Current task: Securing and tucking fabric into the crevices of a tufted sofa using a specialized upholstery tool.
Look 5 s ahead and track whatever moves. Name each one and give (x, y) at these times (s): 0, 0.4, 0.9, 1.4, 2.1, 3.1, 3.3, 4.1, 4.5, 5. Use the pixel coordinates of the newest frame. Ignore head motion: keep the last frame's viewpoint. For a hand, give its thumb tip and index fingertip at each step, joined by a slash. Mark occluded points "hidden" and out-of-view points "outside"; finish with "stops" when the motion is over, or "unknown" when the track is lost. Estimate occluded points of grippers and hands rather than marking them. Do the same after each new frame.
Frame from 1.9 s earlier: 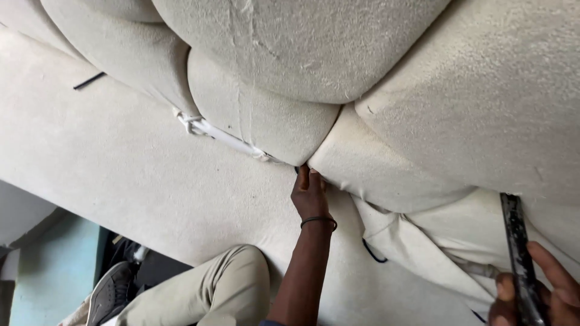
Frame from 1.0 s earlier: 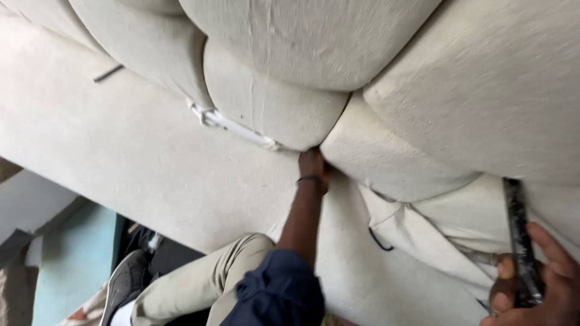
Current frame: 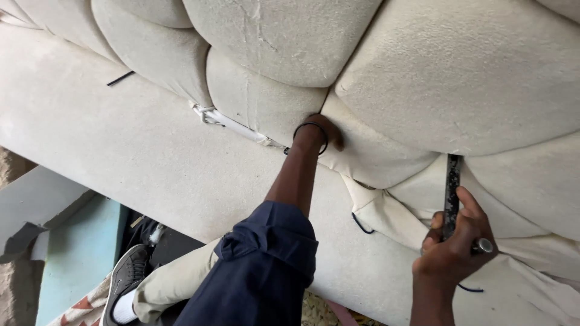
black metal upholstery tool: (451, 206) (456, 206) (457, 207) (461, 205) (461, 199) (476, 189) (474, 187) (475, 189) stops
left hand: (342, 153)/(326, 134) (338, 160)/(323, 140) (337, 168)/(324, 150) (378, 133)/(347, 92) (355, 116)/(345, 112) (534, 233)/(475, 181) (540, 232)/(478, 180) (542, 240)/(477, 187) (537, 245)/(475, 188) (528, 243)/(471, 187)
right hand: (464, 215)/(456, 189) (469, 219)/(461, 189) (472, 218)/(462, 193) (479, 216)/(464, 192) (471, 212)/(467, 185) (456, 199)/(462, 182) (457, 199)/(461, 180) (450, 202)/(457, 179) (447, 206)/(459, 182) (456, 215)/(465, 187)

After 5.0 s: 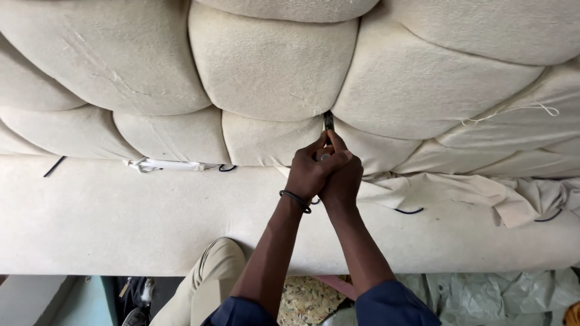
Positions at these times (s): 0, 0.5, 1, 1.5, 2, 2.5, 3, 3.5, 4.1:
black metal upholstery tool: (328, 134) (332, 139) (330, 134) (329, 129) (327, 124) (328, 130) (329, 136) (329, 143) (327, 157)
left hand: (353, 153)/(329, 133) (359, 150)/(329, 110) (394, 83)/(358, 26) (386, 100)/(349, 73) (418, 123)/(456, 58) (426, 131)/(461, 41) (435, 120)/(456, 62) (335, 168)/(322, 148) (288, 217)/(282, 201)
right hand: (325, 156)/(327, 135) (326, 154)/(328, 141) (330, 167)/(332, 179) (326, 166)/(331, 172) (333, 168)/(335, 171) (331, 162)/(331, 162) (330, 166)/(327, 162) (325, 148)/(327, 131) (342, 165)/(334, 147)

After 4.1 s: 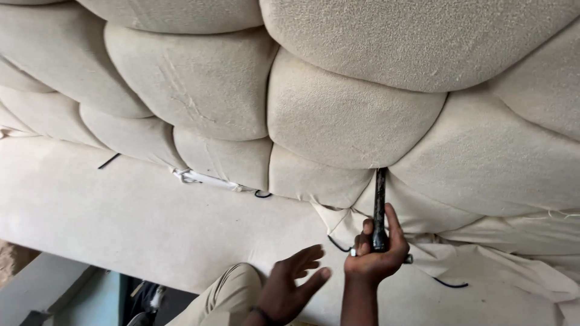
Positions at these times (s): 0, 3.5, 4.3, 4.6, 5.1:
black metal upholstery tool: (380, 213) hidden (390, 213) (393, 211) (395, 212)
left hand: (330, 271)/(322, 248) (201, 132)/(207, 135) (379, 190)/(368, 194) (391, 170)/(372, 174) (348, 218)/(338, 232)

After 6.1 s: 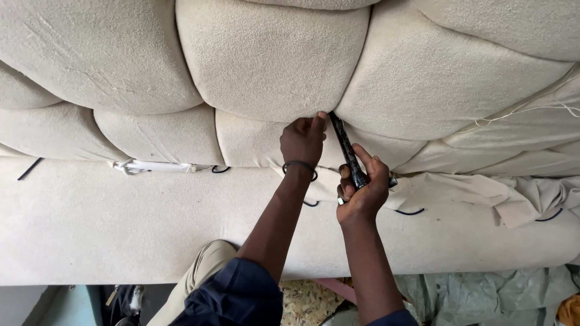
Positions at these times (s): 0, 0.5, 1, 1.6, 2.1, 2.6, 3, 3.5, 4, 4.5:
black metal upholstery tool: (348, 152) (349, 154) (357, 169) (459, 244) (449, 240) (522, 253) (471, 233) (454, 275) (441, 265) (461, 282)
left hand: (324, 114)/(323, 126) (315, 146)/(309, 153) (351, 132)/(333, 118) (302, 232)/(270, 186) (297, 230)/(270, 184) (297, 230)/(267, 181) (336, 217)/(329, 199) (423, 205)/(421, 180) (446, 184)/(442, 143) (455, 185)/(455, 143)
right hand: (376, 157)/(359, 145) (378, 159)/(359, 147) (385, 182)/(366, 166) (485, 273)/(463, 247) (484, 267)/(457, 242) (565, 292)/(531, 256) (508, 271)/(478, 238) (492, 308)/(463, 275) (471, 305)/(448, 271) (493, 312)/(467, 284)

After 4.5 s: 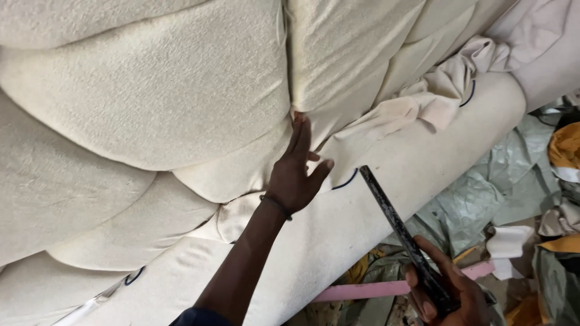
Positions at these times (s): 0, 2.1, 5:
black metal upholstery tool: (408, 242) (433, 222) (406, 236)
left hand: (327, 155)/(298, 112) (484, 31)/(482, 41) outside
right hand: (451, 260)/(417, 238) (481, 248)/(444, 219) (445, 256)/(415, 230)

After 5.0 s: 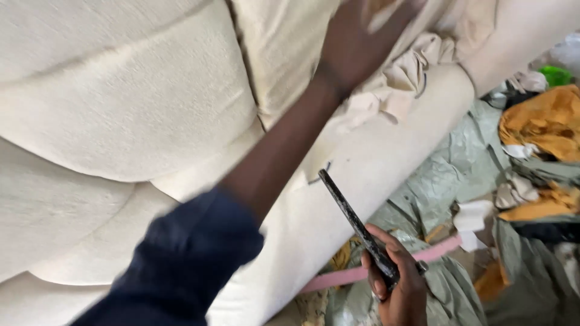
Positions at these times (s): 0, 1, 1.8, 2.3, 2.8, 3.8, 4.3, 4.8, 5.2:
black metal upholstery tool: (362, 230) (332, 206) (332, 208) (337, 211) (326, 213) (312, 189) (336, 207) (313, 167) (309, 168)
left hand: (418, 4)/outside (291, 148)/(258, 115) (284, 140)/(256, 112) (289, 159)/(270, 137) (286, 154)/(254, 117) (248, 164)/(246, 153) (271, 157)/(253, 126) (266, 164)/(252, 132) (264, 166)/(248, 133)
right hand: (392, 244)/(370, 224) (363, 216)/(341, 201) (364, 217)/(344, 203) (368, 219)/(346, 205) (358, 224)/(338, 213) (377, 217)/(339, 200) (375, 224)/(352, 212) (348, 173)/(323, 163) (344, 180)/(318, 165)

